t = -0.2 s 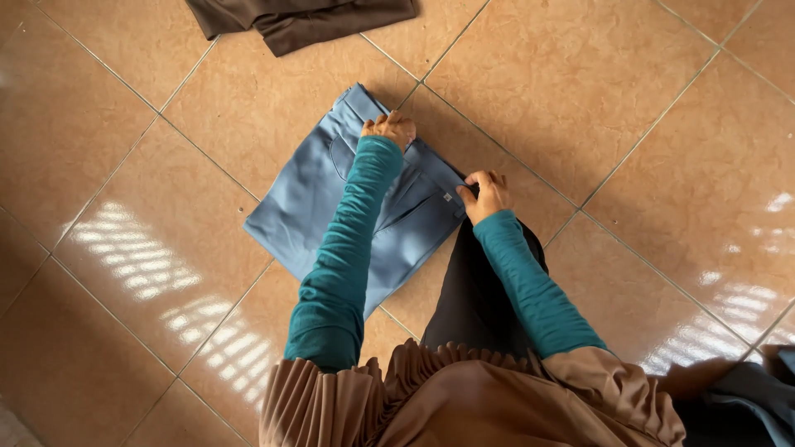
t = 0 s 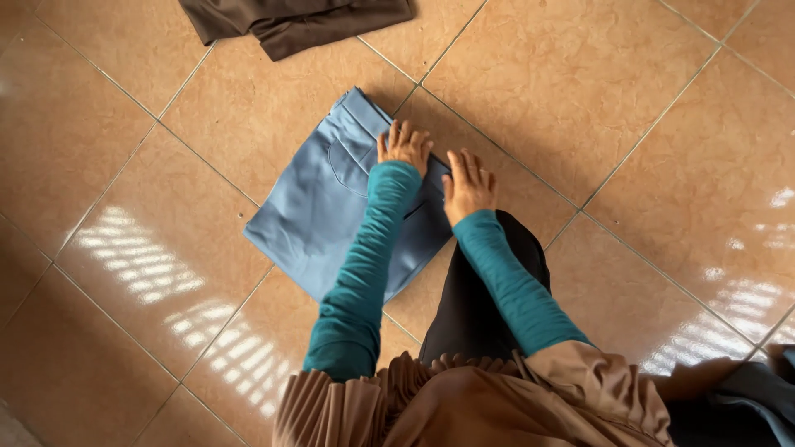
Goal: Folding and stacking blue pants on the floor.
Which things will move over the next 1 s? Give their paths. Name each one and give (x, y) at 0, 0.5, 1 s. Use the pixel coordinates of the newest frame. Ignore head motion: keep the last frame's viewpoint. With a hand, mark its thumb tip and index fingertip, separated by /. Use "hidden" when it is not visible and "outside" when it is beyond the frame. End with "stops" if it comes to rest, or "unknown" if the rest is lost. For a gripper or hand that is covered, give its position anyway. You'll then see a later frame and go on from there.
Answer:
right hand: (447, 175)/(453, 151) (433, 182)/(439, 158) (430, 179)/(439, 156)

